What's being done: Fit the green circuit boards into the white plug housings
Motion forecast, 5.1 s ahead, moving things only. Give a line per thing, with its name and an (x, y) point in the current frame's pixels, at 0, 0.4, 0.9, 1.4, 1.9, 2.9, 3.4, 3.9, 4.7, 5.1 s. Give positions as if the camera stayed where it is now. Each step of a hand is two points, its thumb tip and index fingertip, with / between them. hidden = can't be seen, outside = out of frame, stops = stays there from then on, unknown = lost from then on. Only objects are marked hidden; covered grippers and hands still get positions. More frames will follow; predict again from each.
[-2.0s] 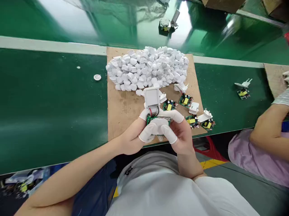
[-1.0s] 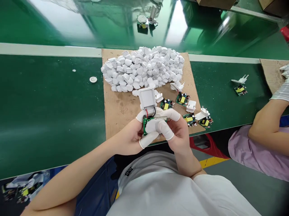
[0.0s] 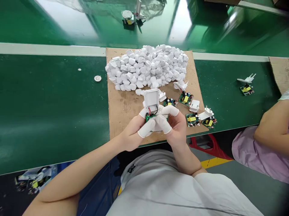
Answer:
green circuit board wired to white plug: (154, 116) (153, 115) (153, 115) (157, 115) (154, 114) (157, 116) (163, 106) (149, 111) (116, 89) (120, 90)
left hand: (158, 118)/(166, 111) (157, 116)/(166, 112) (158, 113)/(164, 107) (164, 128)/(166, 107) (161, 120)/(161, 109) (164, 122)/(167, 113) (157, 113)/(160, 107) (144, 104)/(148, 96) (106, 84)/(111, 71) (111, 80)/(119, 78)
right hand: (149, 117)/(157, 117) (152, 116)/(156, 115) (155, 123)/(154, 112) (161, 115)/(157, 114) (159, 125)/(157, 111) (160, 130)/(158, 114) (161, 118)/(159, 108) (161, 124)/(160, 106) (149, 98)/(145, 96) (149, 107)/(146, 105)

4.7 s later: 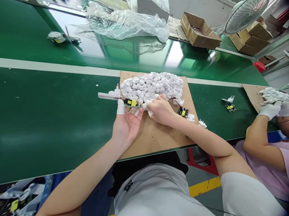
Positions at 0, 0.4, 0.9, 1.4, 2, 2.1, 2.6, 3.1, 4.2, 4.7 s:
green circuit board wired to white plug: (128, 102) (132, 103) (147, 111) (155, 117) (156, 117) (155, 117) (157, 120) (155, 125) (155, 127) (160, 125)
small white putty pad: hidden hidden (159, 116) (159, 120) (159, 123) (158, 122) (157, 126) (157, 132) (155, 131) (161, 129)
left hand: (122, 98)/(127, 89) (127, 96)/(132, 94) (148, 109)/(143, 104) (158, 123)/(150, 111) (158, 119)/(153, 118) (156, 118)/(153, 116) (157, 119)/(151, 128) (158, 123)/(156, 126) (166, 134)/(159, 129) (163, 123)/(159, 132)
right hand: (152, 110)/(149, 109) (152, 118)/(149, 117) (164, 118)/(165, 119) (151, 120)/(158, 122) (158, 116)/(155, 110) (160, 121)/(158, 111) (157, 136)/(162, 111) (150, 142)/(152, 133) (152, 144)/(150, 132) (158, 141)/(158, 122)

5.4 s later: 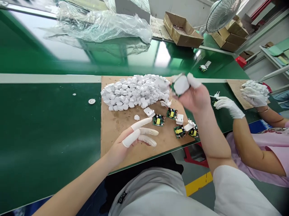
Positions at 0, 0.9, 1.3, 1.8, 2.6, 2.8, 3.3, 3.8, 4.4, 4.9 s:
green circuit board wired to white plug: (177, 86) (157, 71) stops
green circuit board wired to white plug: (157, 119) (155, 118) (128, 128) (118, 123) (134, 127) (136, 127) (144, 124) (143, 127) (143, 126) (141, 127)
small white putty pad: (137, 118) (137, 118) (140, 117) (144, 116) hidden hidden hidden hidden hidden hidden
left hand: (141, 130)/(153, 124) (154, 135)/(152, 138) (140, 117)/(138, 115) (116, 105)/(126, 106) (134, 114)/(136, 111) (138, 114)/(143, 116) (154, 127)/(150, 125) (153, 130)/(148, 127) (153, 130)/(146, 127) (146, 128)/(147, 126)
right hand: (185, 69)/(171, 75) (157, 123)/(152, 113) (154, 115)/(150, 112) (143, 118)/(138, 114) (137, 130)/(139, 122) (139, 129)/(142, 121) (143, 127)/(147, 118) (142, 131)/(147, 121) (145, 132)/(144, 122) (140, 130)/(143, 128)

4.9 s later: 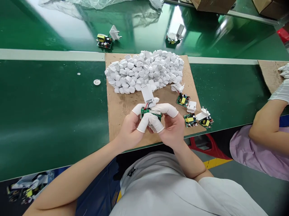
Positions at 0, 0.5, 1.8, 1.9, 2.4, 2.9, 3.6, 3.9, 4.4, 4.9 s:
small white putty pad: hidden hidden (155, 113) (154, 115) (155, 115) (152, 116) (153, 118) (153, 120) (153, 123) (155, 120)
left hand: (156, 114)/(155, 112) (155, 112)/(157, 110) (155, 114)/(156, 111) (156, 115)/(156, 114) (156, 115)/(157, 115) (154, 114)/(152, 116) (151, 115)/(161, 108) (167, 128)/(165, 110) (155, 115)/(162, 106) (159, 119)/(161, 117)
right hand: (148, 116)/(151, 114) (149, 113)/(153, 113) (148, 117)/(149, 108) (153, 118)/(151, 107) (151, 120)/(150, 109) (147, 124)/(146, 108) (149, 117)/(148, 113) (151, 116)/(153, 116) (155, 118)/(148, 117) (157, 113)/(150, 110)

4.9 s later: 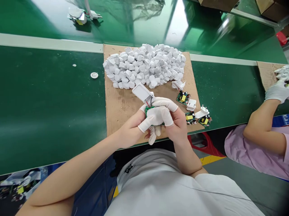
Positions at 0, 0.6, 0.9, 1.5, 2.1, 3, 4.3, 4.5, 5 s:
green circuit board wired to white plug: (153, 110) (156, 112) (156, 112) (153, 111) (152, 111) (157, 112) (138, 94) (137, 93) (138, 96)
left hand: (161, 116)/(162, 113) (162, 122)/(161, 117) (162, 120)/(163, 116) (158, 111)/(161, 110) (157, 111)/(160, 111) (164, 114)/(163, 114) (131, 91)/(133, 84) (130, 91)/(131, 83) (136, 91)/(132, 83)
right hand: (160, 109)/(151, 106) (156, 128)/(151, 108) (157, 125)/(153, 110) (149, 118)/(151, 105) (152, 121)/(149, 107) (155, 111)/(154, 111) (162, 83)/(161, 86) (163, 83)/(162, 87) (154, 100)/(150, 88)

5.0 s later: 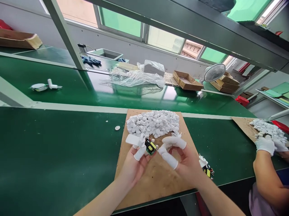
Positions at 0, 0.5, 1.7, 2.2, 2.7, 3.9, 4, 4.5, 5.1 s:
green circuit board wired to white plug: (148, 146) (148, 148) (149, 153) (152, 156) (157, 158) (155, 163) (155, 163) (168, 150) (177, 109)
small white putty pad: (161, 148) hidden hidden (152, 155) (157, 162) (153, 164) (154, 165) hidden hidden
left hand: (148, 143)/(144, 135) (159, 157)/(148, 147) (153, 154)/(148, 150) (152, 148)/(148, 150) (160, 168)/(155, 155) (153, 152)/(151, 154) (155, 154)/(153, 156) (154, 161)/(167, 154) (149, 141)/(155, 140)
right hand: (161, 150)/(159, 142) (154, 154)/(145, 150) (149, 167)/(149, 143) (150, 167)/(148, 154) (152, 173)/(155, 161) (153, 176)/(149, 161) (154, 176)/(151, 158) (174, 145)/(164, 134) (179, 121)/(175, 118)

